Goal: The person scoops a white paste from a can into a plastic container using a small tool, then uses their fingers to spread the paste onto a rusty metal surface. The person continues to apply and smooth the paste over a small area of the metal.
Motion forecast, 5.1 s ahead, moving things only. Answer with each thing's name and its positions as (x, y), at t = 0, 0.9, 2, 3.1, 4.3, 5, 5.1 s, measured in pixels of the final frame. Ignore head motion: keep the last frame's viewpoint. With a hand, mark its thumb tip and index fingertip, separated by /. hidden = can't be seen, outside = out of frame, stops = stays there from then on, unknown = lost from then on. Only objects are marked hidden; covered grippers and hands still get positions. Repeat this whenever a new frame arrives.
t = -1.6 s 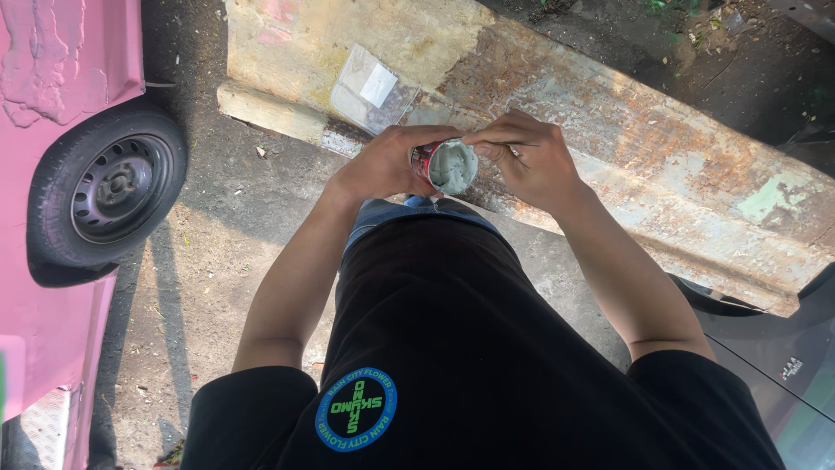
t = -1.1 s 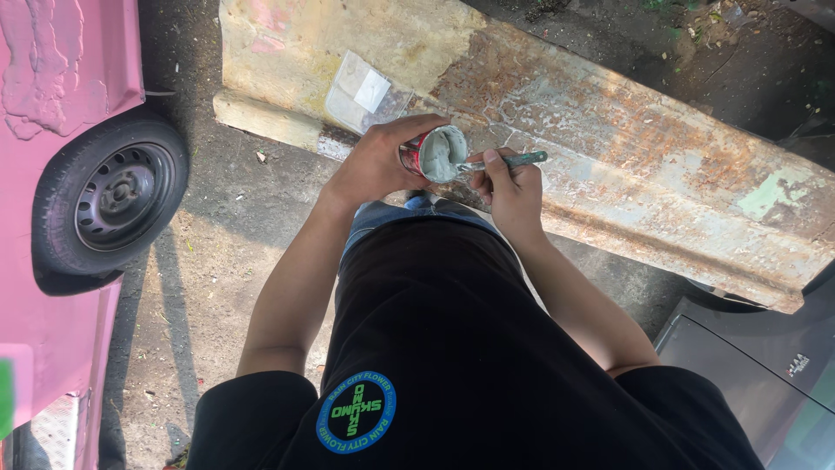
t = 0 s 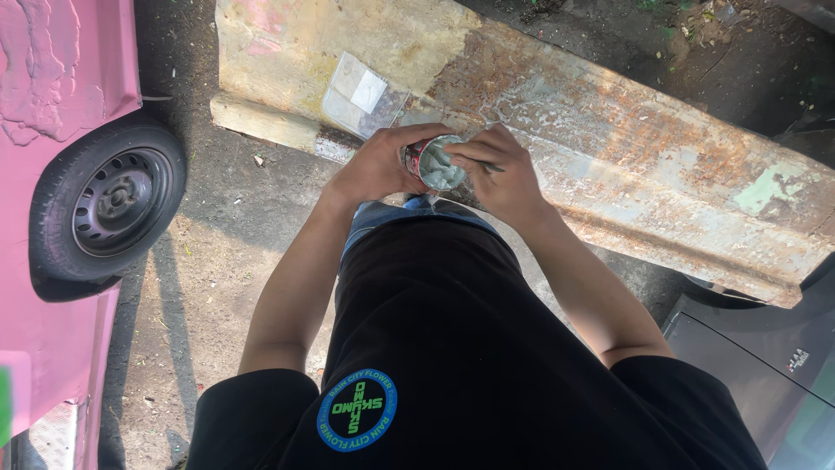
small red can of grey paste: (438, 162) (436, 156) (435, 157) (435, 151) (433, 143) (433, 151) (438, 155)
green-handled palette knife: (478, 162) (492, 141) (501, 155) (510, 145) (492, 166) (489, 173) (484, 162)
left hand: (432, 198)/(449, 130) (441, 192)/(441, 122) (432, 188)/(439, 121) (440, 186)/(436, 116) (432, 175)/(432, 106) (436, 187)/(436, 115) (440, 192)/(443, 120)
right hand: (451, 162)/(449, 151) (479, 133)/(475, 139) (492, 149)/(481, 149) (526, 139)/(505, 143) (477, 159)/(472, 152) (471, 179)/(468, 166) (461, 164)/(458, 151)

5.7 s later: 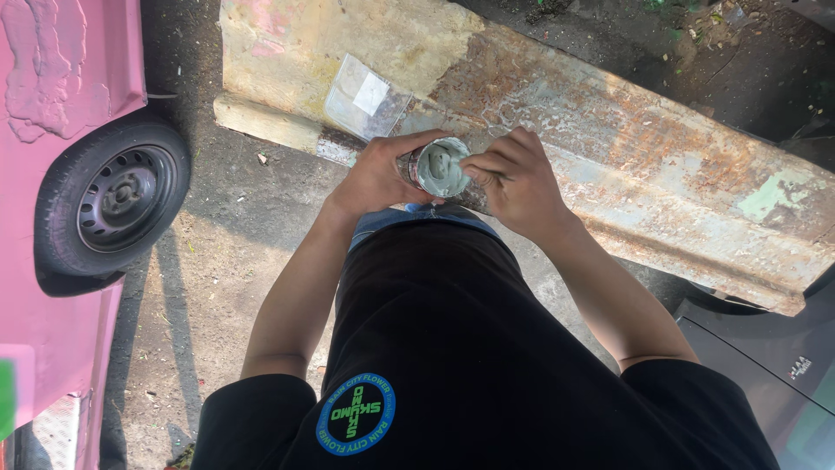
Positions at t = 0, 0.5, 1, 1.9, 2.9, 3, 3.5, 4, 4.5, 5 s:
small red can of grey paste: (441, 167) (443, 162) (438, 161) (439, 147) (443, 155) (442, 151) (439, 154) (431, 132) (432, 105) (437, 116)
green-handled palette knife: (478, 168) (483, 144) (463, 170) (496, 170) (496, 144) (481, 154) (476, 156) (473, 133) (478, 104) (472, 119)
left hand: (438, 207)/(450, 134) (451, 198)/(451, 125) (435, 197)/(444, 123) (445, 186)/(441, 112) (446, 189)/(449, 117) (446, 188)/(448, 117) (440, 194)/(444, 120) (436, 165)/(433, 99) (440, 135)/(435, 63) (448, 145)/(443, 75)
right hand: (462, 174)/(465, 166) (466, 133)/(468, 128) (449, 173)/(448, 166) (473, 163)/(469, 152) (471, 147)/(471, 139) (466, 154)/(467, 147) (464, 154)/(457, 146) (456, 132)/(457, 128) (464, 100)/(463, 96) (456, 108)/(451, 101)

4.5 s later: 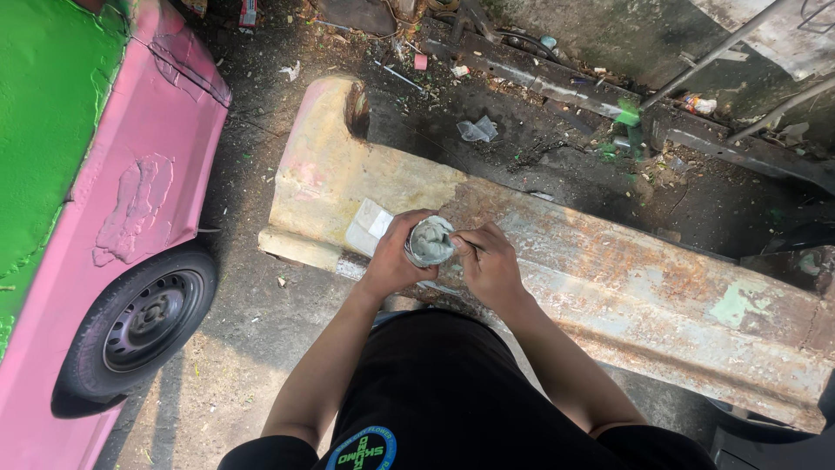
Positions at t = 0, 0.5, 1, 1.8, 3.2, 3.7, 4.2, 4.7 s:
small red can of grey paste: (429, 242) (434, 249) (443, 259) (440, 279) (437, 267) (429, 279) (425, 277) (415, 272)
green-handled palette knife: (465, 240) (460, 251) (464, 271) (468, 283) (480, 280) (472, 308) (497, 273) (505, 268)
left hand: (437, 264)/(430, 213) (444, 271)/(437, 221) (453, 284)/(447, 234) (447, 304)/(445, 253) (441, 295)/(437, 243) (430, 311)/(435, 256) (427, 308)/(431, 253) (418, 303)/(421, 247)
right hand: (453, 238)/(452, 235) (448, 243)/(444, 238) (447, 270)/(444, 260) (453, 278)/(451, 271) (476, 271)/(462, 277) (455, 318)/(451, 303) (507, 273)/(495, 269) (509, 262)/(503, 259)

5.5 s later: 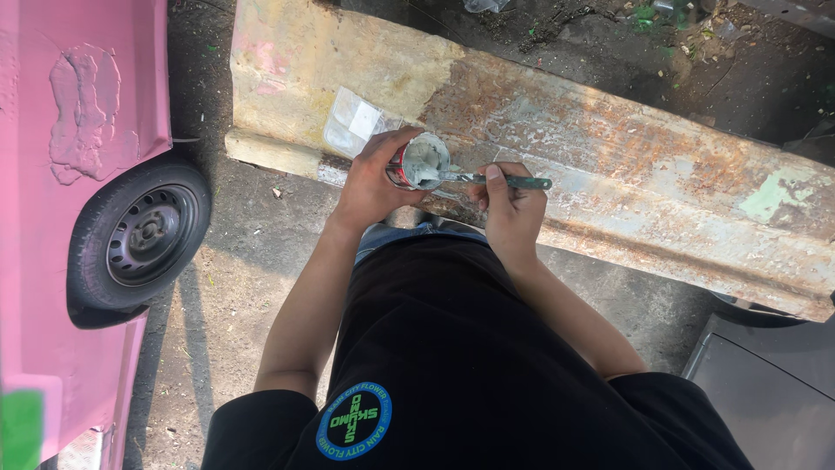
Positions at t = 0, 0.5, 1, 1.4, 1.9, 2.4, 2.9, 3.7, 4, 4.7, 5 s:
small red can of grey paste: (420, 162) (427, 164) (409, 168) (411, 177) (419, 190) (438, 178) (427, 177) (418, 168) (425, 172) (426, 178) (415, 180)
green-handled palette knife: (491, 179) (483, 178) (472, 202) (496, 182) (476, 176) (499, 199) (492, 210) (509, 163) (499, 149) (471, 156) (435, 188)
left hand: (428, 193)/(419, 129) (432, 193)/(422, 137) (413, 205)/(410, 138) (409, 213)/(418, 145) (407, 229)/(435, 164) (437, 215)/(451, 147) (421, 216)/(437, 151) (421, 208)/(426, 137) (421, 213)/(434, 142) (418, 220)/(439, 149) (412, 225)/(436, 154)
right hand: (491, 170)/(481, 174) (483, 166)/(473, 171) (471, 220)/(467, 206) (480, 190)/(476, 181) (464, 178)/(464, 176) (495, 188)/(485, 196) (485, 220)/(480, 209) (525, 156)/(511, 156) (513, 146)/(499, 146) (453, 157)/(453, 153) (418, 192)/(414, 186)

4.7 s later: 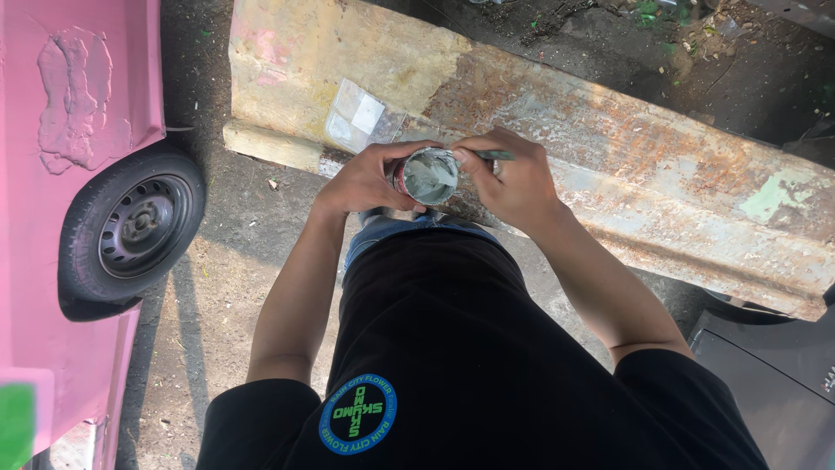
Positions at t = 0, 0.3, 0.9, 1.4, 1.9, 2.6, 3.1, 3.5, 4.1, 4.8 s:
small red can of grey paste: (427, 176) (414, 178) (423, 178) (417, 173) (417, 174) (411, 164) (423, 166) (402, 167) (410, 164) (414, 167)
green-handled palette knife: (474, 155) (437, 188) (474, 155) (462, 186) (437, 192) (491, 178) (495, 143) (512, 155) (497, 162) (460, 177)
left hand: (418, 219)/(440, 147) (412, 224)/(437, 152) (419, 221)/(440, 150) (416, 221)/(439, 149) (416, 222)/(441, 151) (406, 208)/(425, 139) (417, 211)/(431, 138) (404, 206)/(412, 139) (429, 199)/(418, 137) (440, 195)/(433, 137)
right hand: (456, 156)/(455, 151) (420, 192)/(416, 185) (450, 164)/(447, 157) (446, 191)/(438, 185) (422, 199)/(415, 193) (492, 190)/(487, 182) (513, 139)/(498, 142) (532, 148)/(517, 149) (507, 153)/(494, 152) (442, 168)/(438, 156)

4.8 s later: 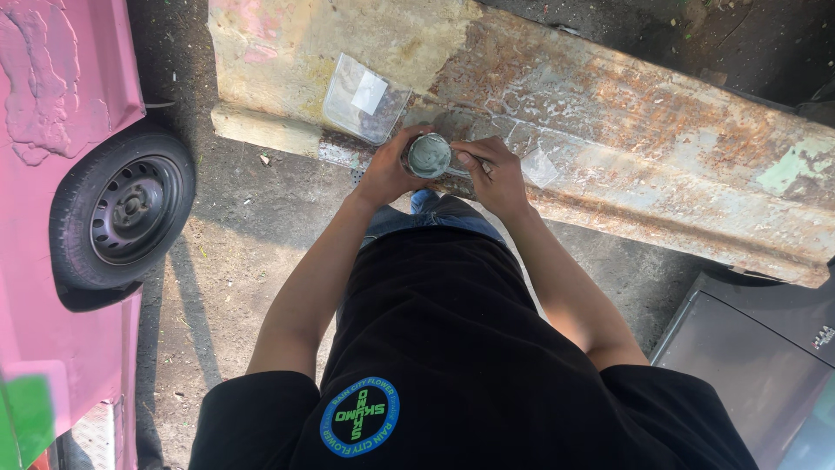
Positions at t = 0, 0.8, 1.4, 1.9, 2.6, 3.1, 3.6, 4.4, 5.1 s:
green-handled palette knife: (471, 157) (457, 160) (456, 169) (459, 168) (462, 167) (468, 150) (455, 162) (481, 162) (455, 164)
clear plastic container with white label: (364, 98) (361, 101) (351, 122) (364, 123) (356, 118) (390, 169) (398, 178) (378, 166) (374, 162)
left hand: (450, 176)/(442, 113) (378, 113)/(321, 55) (348, 127)/(319, 111) (368, 127)/(354, 110) (352, 116)/(348, 104) (382, 156)/(399, 139) (382, 165)/(403, 146) (365, 164)/(380, 144) (362, 167)/(369, 132)
right hand: (453, 148)/(448, 134) (439, 149)/(439, 141) (449, 160)/(448, 151) (452, 146)/(441, 146) (471, 144)/(454, 142) (483, 147)/(471, 138) (477, 171)/(472, 163) (496, 159)/(489, 153) (451, 172)/(468, 140)

